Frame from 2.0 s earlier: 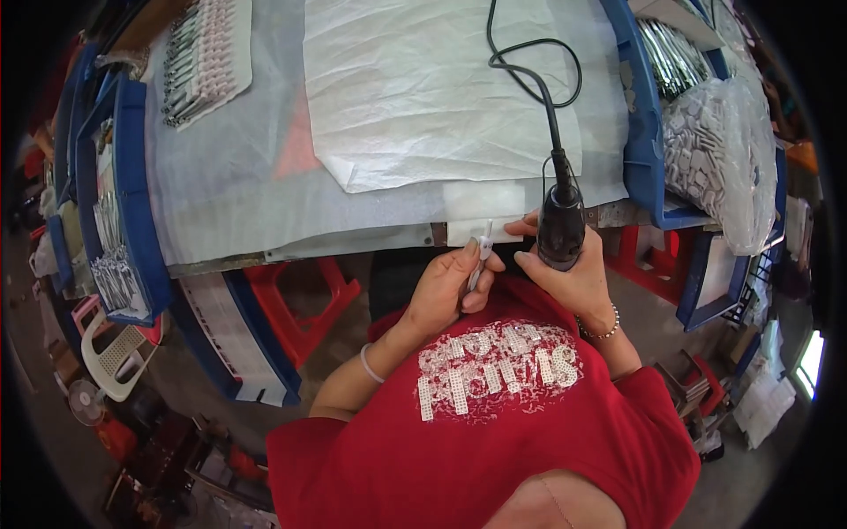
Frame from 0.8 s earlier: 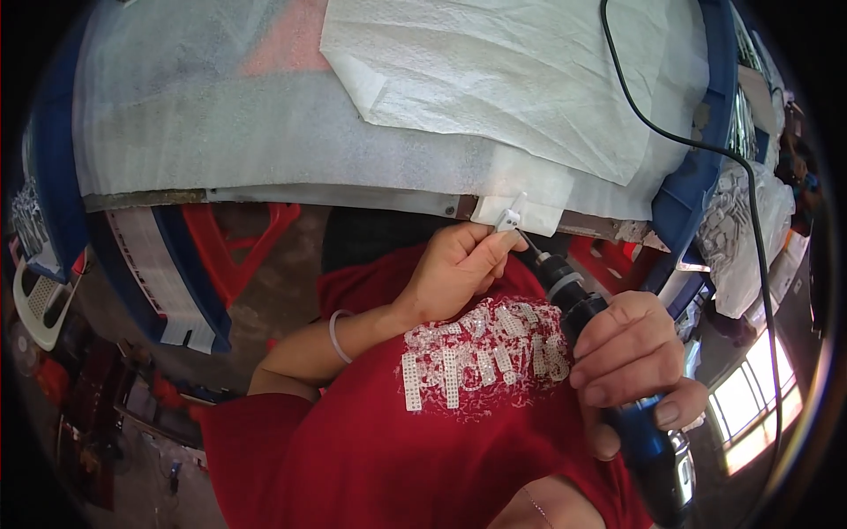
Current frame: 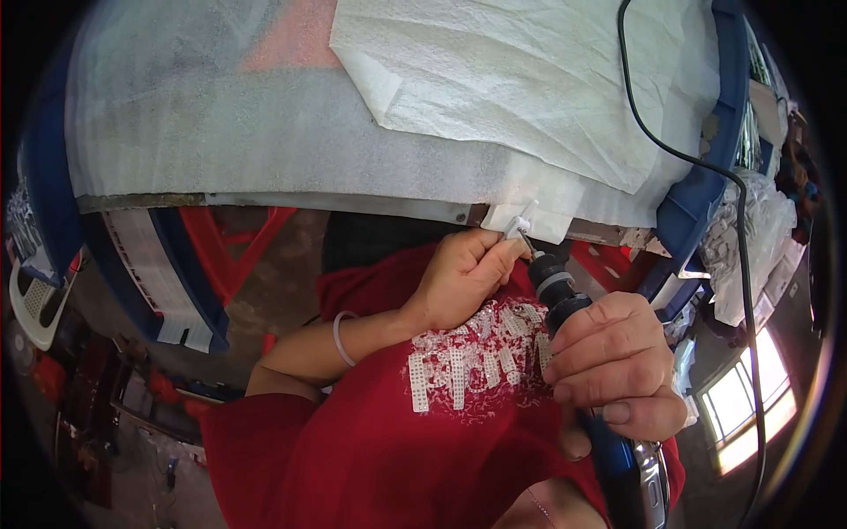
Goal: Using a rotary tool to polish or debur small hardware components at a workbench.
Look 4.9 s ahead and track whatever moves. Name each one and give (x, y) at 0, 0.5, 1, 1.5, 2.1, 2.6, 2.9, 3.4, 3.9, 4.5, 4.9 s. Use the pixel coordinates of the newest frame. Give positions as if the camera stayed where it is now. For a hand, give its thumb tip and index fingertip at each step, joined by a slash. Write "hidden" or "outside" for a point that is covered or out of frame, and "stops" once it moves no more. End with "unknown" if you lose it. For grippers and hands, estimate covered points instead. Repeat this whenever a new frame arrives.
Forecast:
blue and black electric screwdriver: (602, 390) (601, 385) (616, 398) (614, 393) (610, 386) (620, 397) (612, 386) (614, 389) (617, 390) (680, 382) (656, 285)
metal drawing compass with white head: (515, 230) (516, 232) (517, 230) (515, 232) (518, 235) (521, 230) (516, 230) (518, 230) (514, 231) (516, 221) (438, 268)
left hand: (517, 245)/(529, 261) (519, 249)/(527, 258) (520, 247)/(530, 260) (518, 249)/(530, 260) (520, 252)/(530, 261) (521, 248)/(530, 260) (518, 246)/(527, 260) (520, 246)/(525, 263) (517, 247)/(527, 260) (515, 236)/(527, 253) (414, 273)/(455, 226)
right hand: (556, 439)/(616, 412) (555, 435)/(611, 404) (569, 446)/(637, 417) (566, 440)/(632, 412) (569, 430)/(615, 404) (573, 452)/(640, 415) (563, 445)/(628, 405) (566, 436)/(637, 398) (567, 443)/(639, 401) (618, 376)/(686, 305) (588, 279)/(619, 232)

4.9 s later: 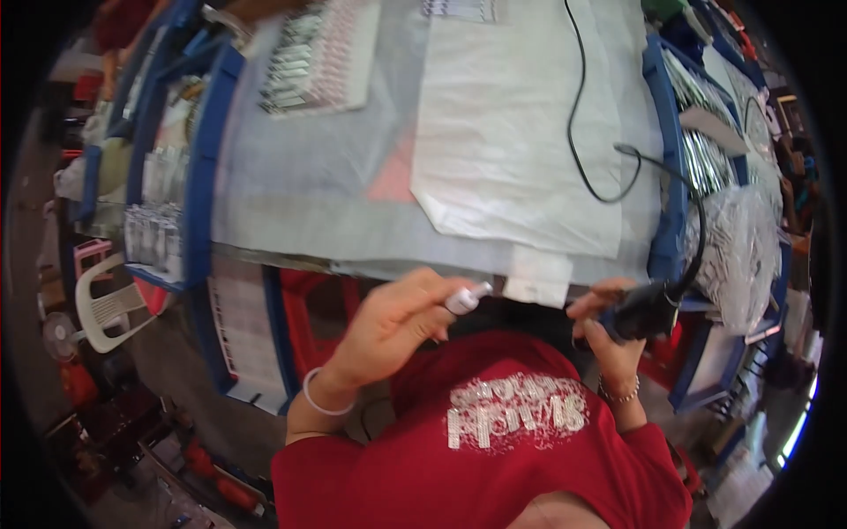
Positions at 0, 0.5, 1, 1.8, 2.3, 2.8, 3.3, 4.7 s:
blue and black electric screwdriver: (638, 315) (630, 323) (613, 319) (619, 321) (609, 345) (599, 313) (587, 302) (578, 355)
metal drawing compass with white head: (458, 303) (297, 70) (293, 67) hidden hidden hidden hidden hidden
metal drawing compass with white head: (461, 17) (461, 17) (461, 17) (459, 24) (452, 6) (497, 296) (516, 318) (528, 307)
left hand: (445, 306)/(465, 279) (292, 76)/(298, 67) (296, 70)/(304, 65) (459, 26)/(457, 18) (461, 16)/(457, 11) (499, 300)/(512, 307) (512, 296)/(534, 323) (528, 315)/(540, 329)
right hand: (580, 325)/(597, 285) (573, 338)/(596, 295) (560, 331)/(581, 289) (578, 333)/(595, 303) (569, 354)/(592, 318) (556, 332)/(571, 296) (549, 322)/(563, 287) (560, 413)/(596, 348)

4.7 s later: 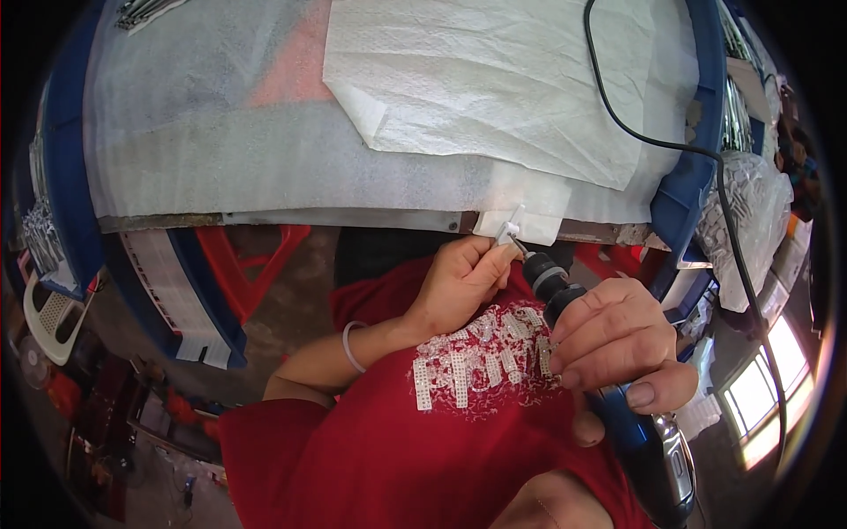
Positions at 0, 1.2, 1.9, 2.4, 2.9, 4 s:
blue and black electric screwdriver: (606, 377) (590, 370) (602, 379) (601, 364) (597, 364) (595, 371)
left hand: (508, 246)/(520, 263) (511, 252)/(508, 277) (511, 247)/(524, 260) (510, 249)/(523, 264) (511, 251)/(522, 263) (513, 248)/(512, 274)
right hand: (570, 440)/(641, 394) (563, 400)/(597, 376) (563, 435)/(631, 387) (552, 419)/(617, 374) (550, 418)/(607, 372) (551, 422)/(617, 378)

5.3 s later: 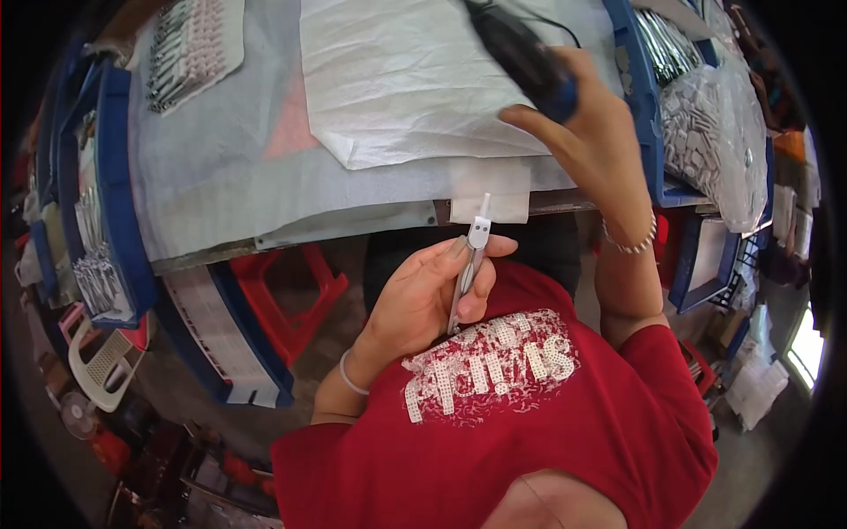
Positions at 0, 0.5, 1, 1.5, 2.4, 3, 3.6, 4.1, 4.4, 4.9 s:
blue and black electric screwdriver: (540, 77) (512, 71) (594, 137) stops
metal drawing compass with white head: (474, 254) (472, 238) (535, 237) (557, 266) (529, 269) (504, 258) (474, 271) (448, 284) (482, 367) (459, 271)
crumpled white tissue: hidden hidden (734, 210) (735, 217) (569, 289) (550, 289) (523, 298) (511, 297) (528, 295) (542, 307)
left hand: (461, 242)/(506, 244) (458, 237)/(498, 229) (531, 249)/(547, 245) (555, 279)/(567, 275) (548, 290)/(547, 279) (530, 284)/(526, 256) (495, 278)/(498, 271) (480, 289)/(483, 280) (490, 349)/(506, 331) (495, 298)/(480, 251)
right hand: (508, 111)/(549, 66) (509, 98)/(534, 50) (734, 216)/(743, 214) (734, 221)/(750, 217) (594, 296)/(585, 293) (581, 295)/(566, 285) (541, 300)/(536, 290) (531, 299)/(532, 286) (546, 268)/(558, 255) (548, 281)/(552, 267)

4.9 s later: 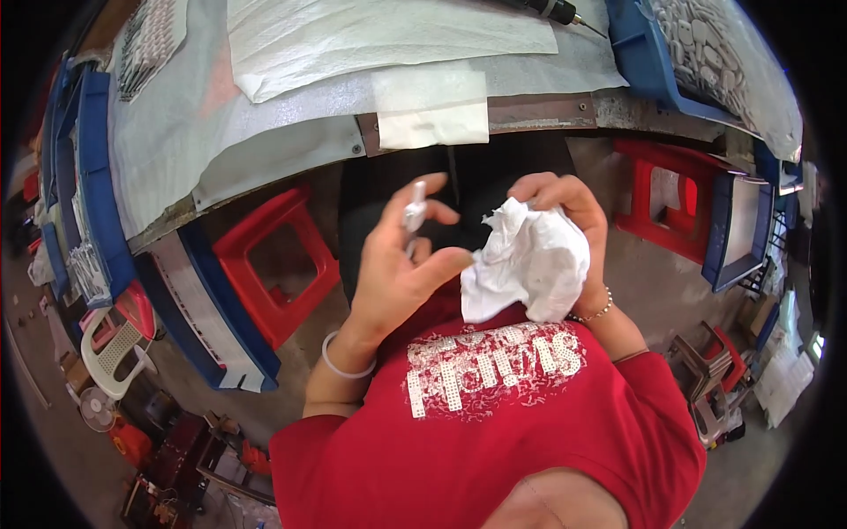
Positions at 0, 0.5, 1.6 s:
metal drawing compass with white head: (414, 220) (388, 213) (364, 225)
crumpled white tissue: (527, 262) (473, 224) (453, 250)
left hand: (464, 254)/(442, 194) (437, 226)/(435, 218) (398, 231)/(401, 224)
right hand: (532, 224)/(537, 205) (539, 173)/(501, 167) (484, 259)/(483, 194)

